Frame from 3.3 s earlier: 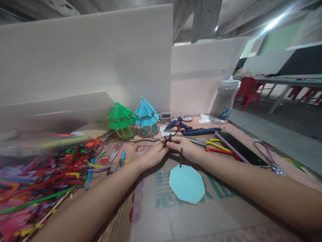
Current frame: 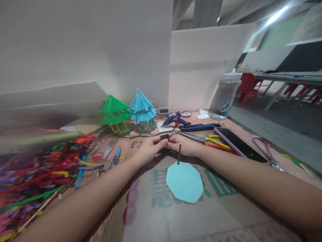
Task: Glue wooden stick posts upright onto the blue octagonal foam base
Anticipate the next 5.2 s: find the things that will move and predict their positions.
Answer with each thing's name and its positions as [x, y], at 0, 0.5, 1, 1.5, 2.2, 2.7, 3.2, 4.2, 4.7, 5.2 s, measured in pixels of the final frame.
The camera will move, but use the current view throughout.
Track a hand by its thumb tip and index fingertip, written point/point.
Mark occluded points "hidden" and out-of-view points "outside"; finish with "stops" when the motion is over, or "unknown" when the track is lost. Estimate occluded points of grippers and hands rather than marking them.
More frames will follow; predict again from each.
bundle of brown wooden sticks: [165, 137] [165, 137] [165, 138] [161, 136] [165, 134] [163, 146] [172, 156] stops
few brown wooden sticks: hidden hidden hidden hidden hidden [145, 120] [153, 131] [152, 128] [141, 122] [156, 149]
left hand: [171, 140]/[171, 140] [170, 140]/[171, 138] [170, 142]/[172, 138] [171, 140]/[172, 139] [167, 135]/[167, 140] [150, 112]/[151, 113] [158, 123]/[158, 116] [155, 122]/[157, 102] [142, 128]/[164, 109] [153, 141]/[188, 139]
right hand: [162, 144]/[160, 151] [162, 144]/[158, 151] [159, 150]/[157, 150] [161, 147]/[159, 149] [160, 144]/[161, 144] [164, 142]/[159, 142] [164, 145]/[157, 141] [165, 144]/[159, 142] [169, 130]/[164, 131] [166, 138]/[168, 129]

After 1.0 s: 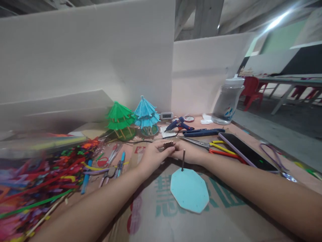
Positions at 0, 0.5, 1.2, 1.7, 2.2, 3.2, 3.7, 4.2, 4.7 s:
bundle of brown wooden sticks: [169, 145] [165, 143] [168, 142] [166, 153] [176, 163] stops
few brown wooden sticks: hidden hidden hidden [149, 127] [156, 137] [155, 136] [146, 131] [160, 158] [178, 169]
left hand: [174, 148]/[175, 144] [174, 146]/[175, 145] [170, 142]/[170, 146] [154, 119]/[155, 120] [162, 130]/[161, 123] [159, 130]/[160, 110] [147, 136]/[168, 117] [158, 149]/[191, 147] [171, 146]/[206, 161]
right hand: [163, 157]/[160, 156] [164, 154]/[162, 156] [164, 151]/[164, 150] [168, 148]/[162, 148] [167, 151]/[160, 147] [168, 150]/[162, 148] [172, 136]/[167, 137] [170, 146]/[172, 137] [190, 121]/[185, 147]

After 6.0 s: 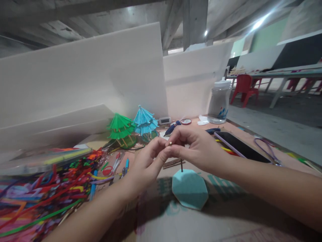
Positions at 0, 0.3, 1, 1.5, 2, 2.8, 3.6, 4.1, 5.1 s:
few brown wooden sticks: [170, 145] [168, 157] [168, 138] [173, 130] [156, 137] [182, 208] stops
left hand: [170, 150]/[171, 151] [171, 146]/[174, 152] [168, 143]/[175, 135] [168, 145]/[174, 141] [154, 144]/[156, 144] [188, 212]/[185, 189] [185, 211]/[183, 186] stops
right hand: [162, 149]/[171, 150] [165, 136]/[168, 141] [169, 125]/[171, 133] [171, 119]/[175, 129] [195, 98]/[193, 105] [185, 151]/[183, 151] [178, 166]/[178, 163] [181, 164]/[177, 155] [187, 145]/[186, 145]

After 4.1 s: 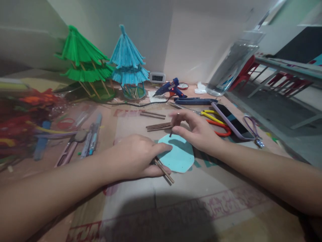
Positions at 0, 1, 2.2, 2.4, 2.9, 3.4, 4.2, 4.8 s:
right hand: [173, 128]/[170, 118] [186, 107]/[183, 108] [182, 110]/[177, 115] [176, 124]/[171, 118] [170, 128]/[173, 131] [181, 125]/[175, 110] [171, 128]/[170, 123] [180, 115]/[189, 125]

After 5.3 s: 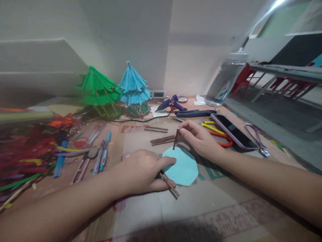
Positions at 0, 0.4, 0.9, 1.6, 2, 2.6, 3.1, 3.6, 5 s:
right hand: [180, 129]/[179, 133] [182, 127]/[176, 129] [172, 143]/[173, 142] [173, 143]/[175, 144] [173, 141]/[173, 139] [178, 143]/[174, 127] [178, 143]/[173, 125] [183, 138]/[176, 123] [174, 142]/[174, 142]

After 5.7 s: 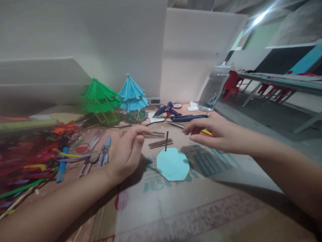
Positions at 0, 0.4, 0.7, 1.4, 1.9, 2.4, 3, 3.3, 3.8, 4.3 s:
blue hot glue gun: [167, 109] [167, 109] [167, 109] [174, 92] [181, 123] [184, 126] [182, 127] [181, 128] [178, 131] [181, 130]
few brown wooden sticks: [153, 145] [147, 128] [148, 124] [143, 130] [139, 133] [149, 131] [150, 133] [149, 132] [144, 129] [147, 129]
left hand: [142, 138]/[151, 135] [145, 129]/[148, 135] [147, 129]/[149, 136] unknown
right hand: [189, 137]/[185, 135] [184, 123]/[180, 116] [175, 117]/[175, 109] [171, 102]/[172, 103] [173, 132]/[174, 136] [175, 132]/[173, 136] [174, 135]/[170, 134] [173, 134]/[171, 136] [172, 137]/[171, 139] [174, 135]/[177, 140]

